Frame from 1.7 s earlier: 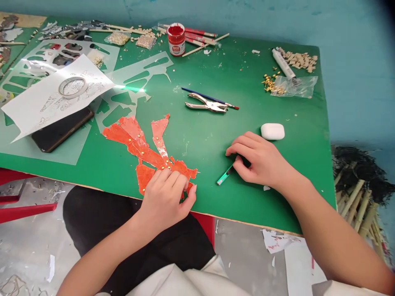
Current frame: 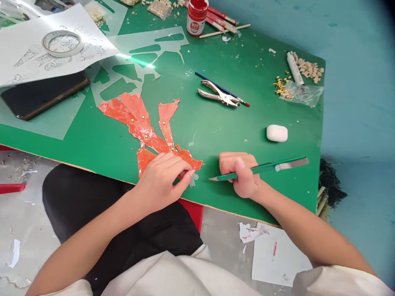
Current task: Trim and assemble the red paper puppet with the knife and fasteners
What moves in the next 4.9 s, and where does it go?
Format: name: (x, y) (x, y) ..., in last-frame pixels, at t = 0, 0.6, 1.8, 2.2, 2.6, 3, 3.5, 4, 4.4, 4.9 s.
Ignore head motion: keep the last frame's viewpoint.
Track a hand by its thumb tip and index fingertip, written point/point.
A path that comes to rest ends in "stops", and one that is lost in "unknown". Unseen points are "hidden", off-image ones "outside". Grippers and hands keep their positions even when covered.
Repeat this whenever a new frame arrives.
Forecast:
green craft knife: (260, 169) (245, 178) (246, 197) (238, 202) (237, 203) (237, 204) (237, 204) (236, 207) stops
right hand: (235, 158)/(230, 181) (216, 170)/(222, 182) (211, 175)/(220, 190) (207, 177)/(213, 191) (206, 177)/(212, 191) (207, 176)/(212, 192) stops

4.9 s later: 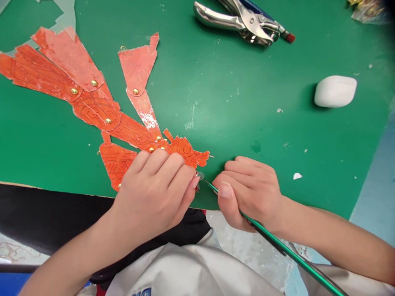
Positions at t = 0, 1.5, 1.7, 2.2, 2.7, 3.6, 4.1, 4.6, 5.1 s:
green craft knife: (274, 239) (259, 237) (255, 235) (252, 236) (249, 233) (247, 231) (247, 231) (310, 194) (283, 173)
right hand: (217, 184)/(224, 204) (215, 182)/(222, 204) (214, 182)/(221, 203) (213, 184)/(220, 202) (213, 186)/(221, 202) (213, 187)/(222, 204) (213, 188)/(221, 203) (227, 179)/(246, 187) (208, 178)/(236, 170)

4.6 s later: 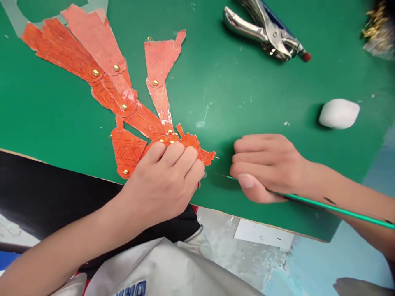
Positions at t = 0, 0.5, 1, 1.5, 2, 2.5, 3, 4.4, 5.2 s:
green craft knife: (309, 201) (286, 181) (276, 180) (275, 184) (274, 207) (273, 207) (272, 205) (281, 204) (253, 265)
red paper puppet: (133, 114) (133, 114) (134, 116) (134, 116) (135, 115) (134, 117) (134, 117) (133, 115) (133, 125)
left hand: (192, 167)/(186, 180) (191, 168)/(186, 178) (194, 168)/(186, 176) (197, 169)/(186, 175) (198, 169)/(187, 174) (199, 169)/(189, 171) (198, 167)/(189, 170) (194, 167)/(188, 175) (208, 173)/(198, 183)
right hand: (233, 180)/(246, 190) (213, 176)/(239, 173) (212, 178)/(237, 172) (211, 187)/(237, 172) (211, 182)/(233, 184) (214, 178)/(232, 185) (212, 180)/(233, 185) (223, 180)/(237, 188) (251, 211)/(215, 204)

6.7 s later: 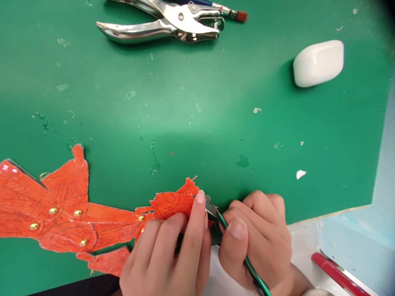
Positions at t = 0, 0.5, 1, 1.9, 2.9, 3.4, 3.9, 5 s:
green craft knife: (247, 262) (246, 263) (242, 272) (233, 258) hidden hidden (221, 231) (232, 247)
red paper puppet: (96, 226) (96, 226) (95, 232) (100, 233) (106, 229) (107, 229) (108, 228) (101, 230)
left hand: (192, 217)/(198, 198) (193, 215)/(198, 195) (178, 247)/(201, 214) (179, 247)/(196, 226) (183, 253)/(191, 223) (184, 249)/(193, 221) (176, 250)/(193, 222) (188, 264)/(206, 217)
right hand: (231, 214)/(235, 245) (231, 214)/(232, 243) (227, 215)/(224, 244) (226, 216)/(221, 243) unknown

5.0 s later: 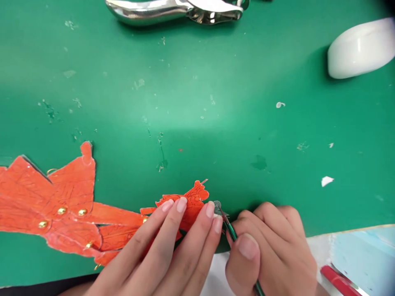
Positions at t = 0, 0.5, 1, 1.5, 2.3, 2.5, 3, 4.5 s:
green craft knife: (244, 259) (244, 259) (243, 268) (239, 264) (231, 253) (232, 253) (250, 271) hidden
red paper puppet: (102, 228) (102, 227) (103, 228) (104, 228) (104, 229) (104, 229) (104, 230) outside
left hand: (194, 274)/(215, 223) (198, 256)/(218, 227) unknown
right hand: (243, 229)/(236, 257) (242, 228)/(238, 257) (235, 224)/(235, 262) (235, 225)/(232, 260) (235, 230)/(229, 257) (235, 230)/(229, 256) (244, 234)/(237, 260) unknown

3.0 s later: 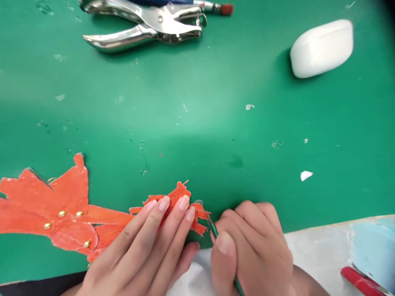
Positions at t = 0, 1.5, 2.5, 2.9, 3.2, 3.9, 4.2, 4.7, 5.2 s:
green craft knife: (228, 261) hidden hidden (210, 198) hidden hidden hidden hidden hidden
red paper puppet: (99, 228) (12, 250) (13, 250) (13, 250) (12, 251) (17, 248) (18, 246) stops
left hand: (183, 246)/(190, 220) (122, 227)/(133, 221) (126, 239)/(134, 238) (128, 241)/(133, 240) (125, 242)/(132, 244) (125, 243)/(135, 243) (124, 247)/(135, 245) (124, 240)/(137, 244) (123, 241)/(136, 244)
right hand: (224, 229)/(218, 253) (134, 186)/(212, 204) (134, 196)/(212, 217) (134, 192)/(213, 222) (122, 196)/(209, 229) (116, 203)/(204, 238) (118, 206)/(201, 241) (119, 205)/(198, 243) (121, 199)/(200, 239)

